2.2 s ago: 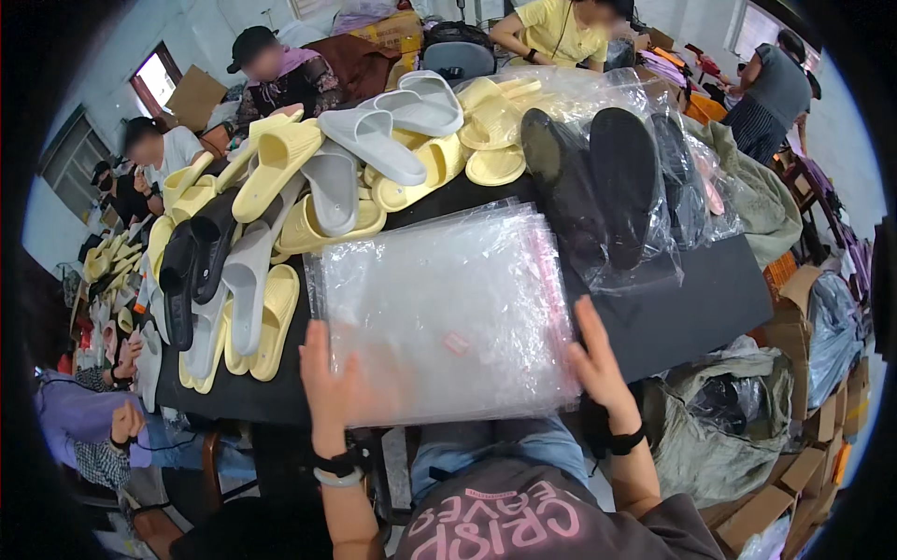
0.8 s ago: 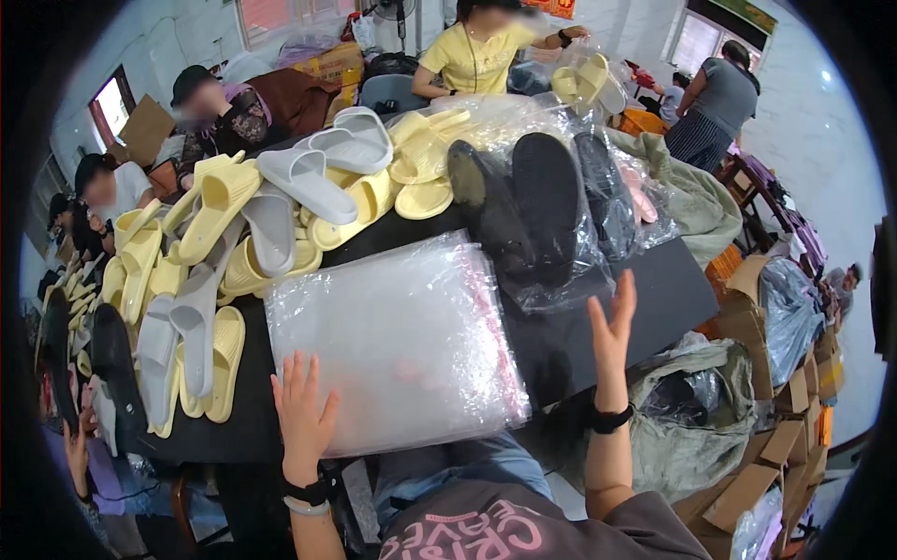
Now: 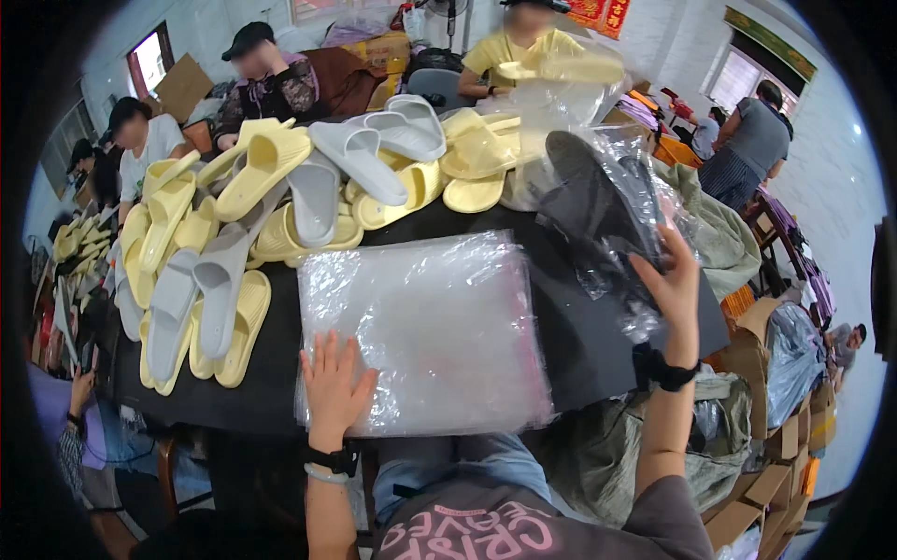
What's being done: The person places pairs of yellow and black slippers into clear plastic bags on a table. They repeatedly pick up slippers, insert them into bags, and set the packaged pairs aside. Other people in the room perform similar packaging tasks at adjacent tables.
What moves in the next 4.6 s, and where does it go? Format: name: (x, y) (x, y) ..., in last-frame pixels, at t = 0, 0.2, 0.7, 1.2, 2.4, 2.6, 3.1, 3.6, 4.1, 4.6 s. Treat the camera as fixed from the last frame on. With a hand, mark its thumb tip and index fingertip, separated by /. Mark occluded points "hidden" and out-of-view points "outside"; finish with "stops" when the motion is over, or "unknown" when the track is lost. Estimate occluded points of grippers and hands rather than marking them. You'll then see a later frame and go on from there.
pair of black slippers: (605, 213) (590, 183) (405, 318) (400, 321) (431, 336) (429, 335) (424, 333) (532, 332) (540, 343) (447, 359)
clear plastic bag: (610, 228) (583, 191) (391, 321) (393, 330) (421, 342) (420, 342) (409, 341) (420, 340) (403, 333) hidden
left hand: (372, 374)/(349, 340) (374, 371)/(352, 339) (379, 379)/(358, 340) (365, 387)/(343, 350) (295, 379)/(291, 354) (325, 386)/(318, 357) (367, 381)/(342, 345) (377, 383)/(339, 348) (356, 371)/(320, 337) (352, 369)/(322, 337)
right hand: (637, 259)/(653, 228) (627, 270)/(655, 228) (468, 418)/(459, 372) (484, 408)/(491, 361) (577, 370)/(557, 353) (527, 358)/(518, 333) (452, 361)/(441, 349) (576, 359)/(578, 358) (579, 392)/(585, 392) (444, 375)/(441, 356)

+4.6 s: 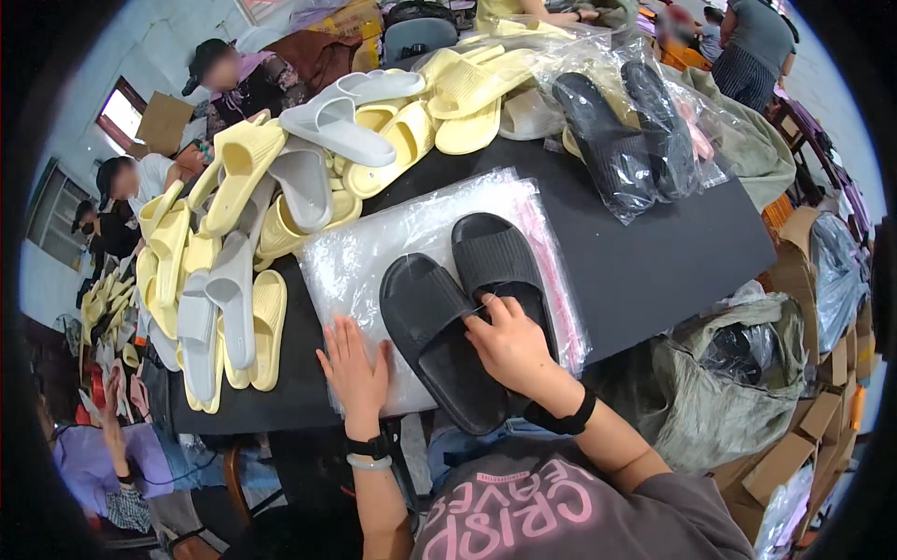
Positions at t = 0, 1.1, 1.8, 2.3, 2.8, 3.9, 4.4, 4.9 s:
pair of black slippers: (472, 319) (464, 324) (191, 322) (190, 296) (185, 304) stops
left hand: (381, 345)/(345, 320) (488, 339)/(467, 305) (180, 325)/(178, 312) (182, 327)/(181, 321) (338, 348)/(309, 326) (340, 334)/(307, 292) (354, 278)/(333, 253) (445, 353)/(423, 310)
right hand: (471, 337)/(465, 317) (562, 326)/(543, 303) (548, 339)/(539, 315) (543, 344)/(538, 312) (571, 303)/(589, 257) (536, 331)/(515, 312) (534, 332)/(514, 311) (546, 327)/(519, 310)

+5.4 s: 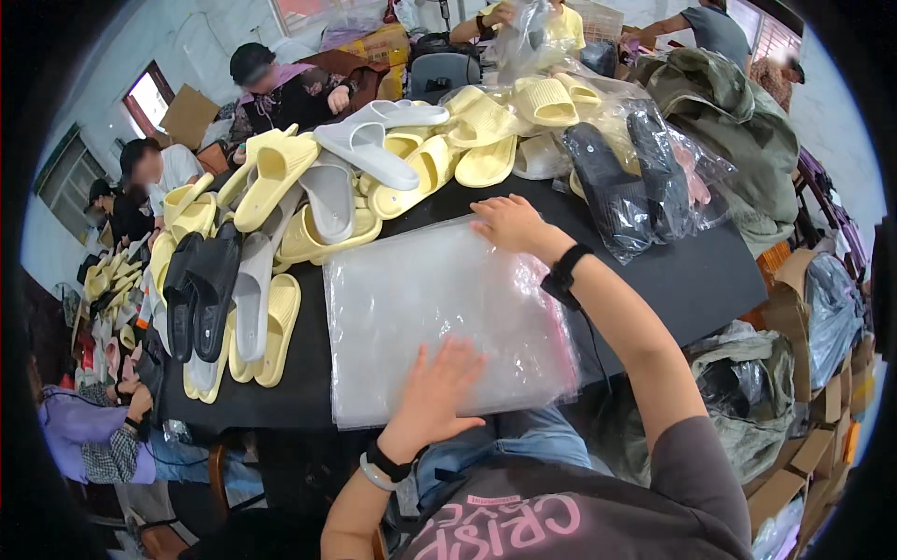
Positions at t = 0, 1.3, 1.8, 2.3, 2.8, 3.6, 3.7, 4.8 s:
left hand: (479, 418)/(484, 353) (481, 417)/(487, 354) (478, 417)/(485, 356) (483, 418)/(491, 360) (481, 414)/(487, 358) (484, 388)/(478, 341) (483, 386)/(476, 340) (474, 389)/(477, 343)
right hand: (473, 226)/(474, 208) (473, 223)/(497, 229) (456, 229)/(473, 238) (481, 316)/(470, 281) (509, 277)/(496, 250) (562, 390)/(565, 352) (561, 392)/(563, 355) (572, 379)/(564, 365)

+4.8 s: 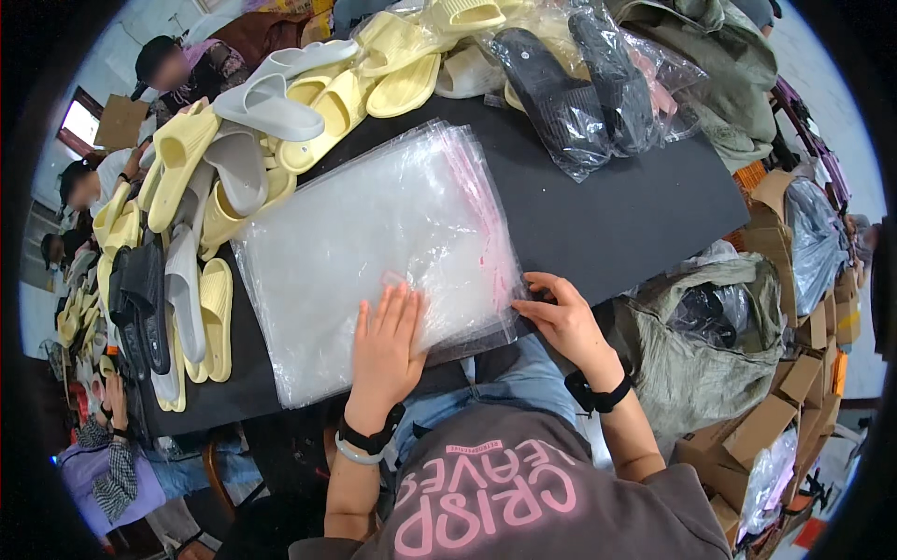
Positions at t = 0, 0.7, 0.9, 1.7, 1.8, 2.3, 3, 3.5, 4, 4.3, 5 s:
pair of black slippers: (579, 95) (579, 95) (579, 95) (579, 95) (579, 89) (584, 132) (356, 292) (352, 298) (362, 292) (364, 298) (348, 301)
clear plastic bag: (582, 92) (582, 92) (582, 92) (582, 92) (582, 86) (584, 124) (366, 281) (371, 287) (380, 281) (382, 284) (372, 286)
left hand: (421, 345)/(415, 293) (447, 370)/(430, 305) (450, 370)/(431, 306) (443, 369)/(440, 312) (444, 368)/(443, 311) (444, 366)/(444, 311) (452, 354)/(446, 318) (446, 377)/(460, 340) (450, 364)/(431, 332) (356, 398)/(335, 371) (302, 366)/(286, 347)
right hand: (531, 320)/(518, 306) (526, 345)/(524, 338) (538, 335)/(536, 330) (555, 175)/(544, 132) (601, 120)/(599, 86) (618, 104)/(624, 99) (389, 321)/(364, 286) (477, 315)/(483, 277) (491, 289)/(494, 281) (518, 313)/(516, 304) (460, 209)/(434, 234)

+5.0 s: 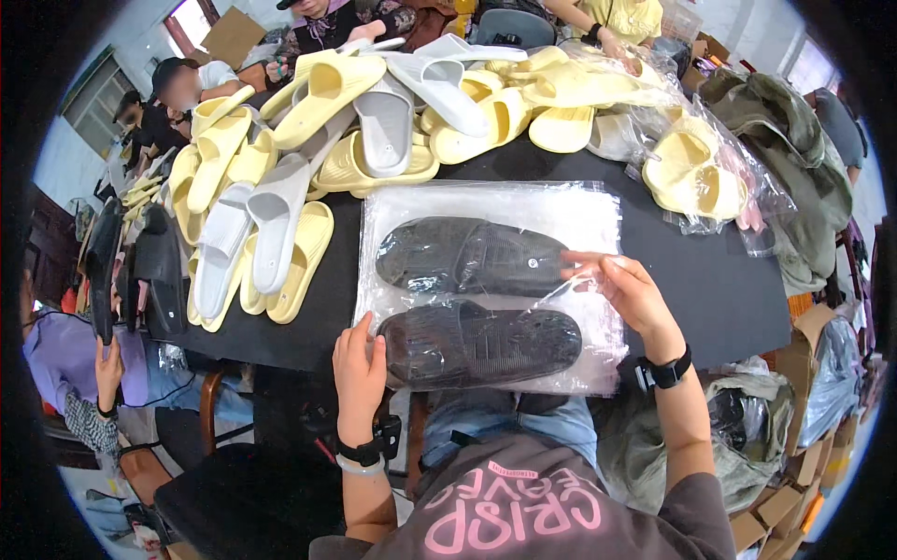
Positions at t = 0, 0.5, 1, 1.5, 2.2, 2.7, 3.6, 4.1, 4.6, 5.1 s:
pair of black slippers: (474, 300) (474, 300) (470, 297) (578, 271) (644, 270) (546, 295) (547, 297) (545, 295) (543, 295) (558, 212)
left hand: (381, 341)/(370, 316) (374, 356)/(366, 329) (369, 349)/(366, 324) (351, 343)/(351, 320) (363, 342)/(372, 313) (377, 347)/(366, 319) (352, 310)/(340, 276) (409, 249)/(401, 215) (418, 327)/(410, 280) (436, 337)/(417, 290)
right hand: (606, 260)/(572, 271) (582, 316)/(555, 311) (489, 319)/(470, 306) (606, 308)/(595, 294) (682, 334)/(689, 317) (556, 323)/(550, 305) (558, 321)/(551, 301) (554, 321)/(549, 301) (552, 319)/(544, 298) (592, 215)/(577, 203)

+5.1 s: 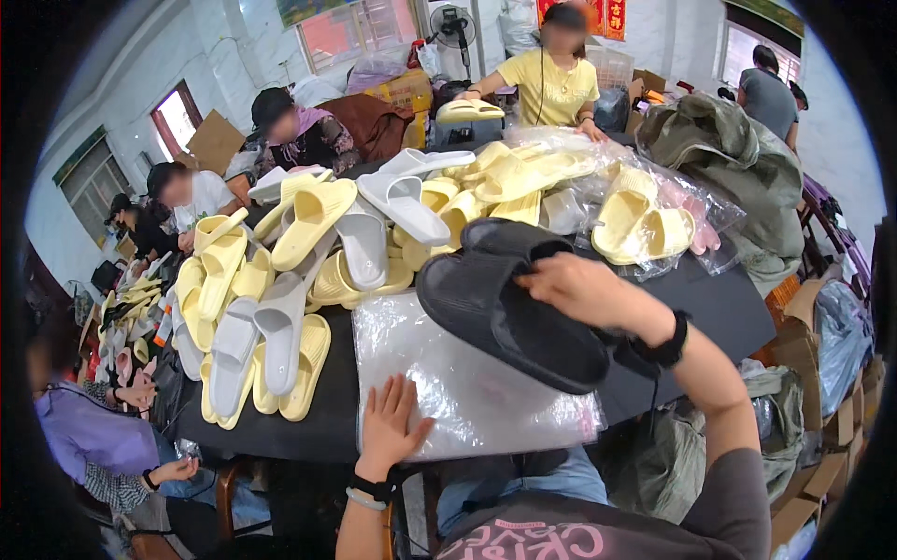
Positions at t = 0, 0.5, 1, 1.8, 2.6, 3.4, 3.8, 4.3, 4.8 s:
pair of black slippers: (514, 297) (415, 182) (423, 189) stops
bagged pair of yellow slippers: (641, 221) (641, 221) (641, 221) (641, 221) (641, 221) (644, 219) (640, 225) (552, 309) (471, 365)
left hand: (431, 420)/(409, 383) (430, 420)/(407, 382) (427, 422)/(406, 385) (376, 393)/(353, 370) (396, 409)/(378, 372) (440, 408)/(423, 376) (442, 406)/(425, 373) (415, 401)/(405, 376) (374, 388)/(377, 373)
right hand: (538, 294)/(526, 286) (427, 193)/(415, 157) (534, 423)/(525, 377) (579, 367)/(587, 341) (639, 275)/(651, 254) (663, 236)/(675, 231) (652, 242)/(665, 233) (615, 273)/(591, 234) (527, 283)/(522, 261)

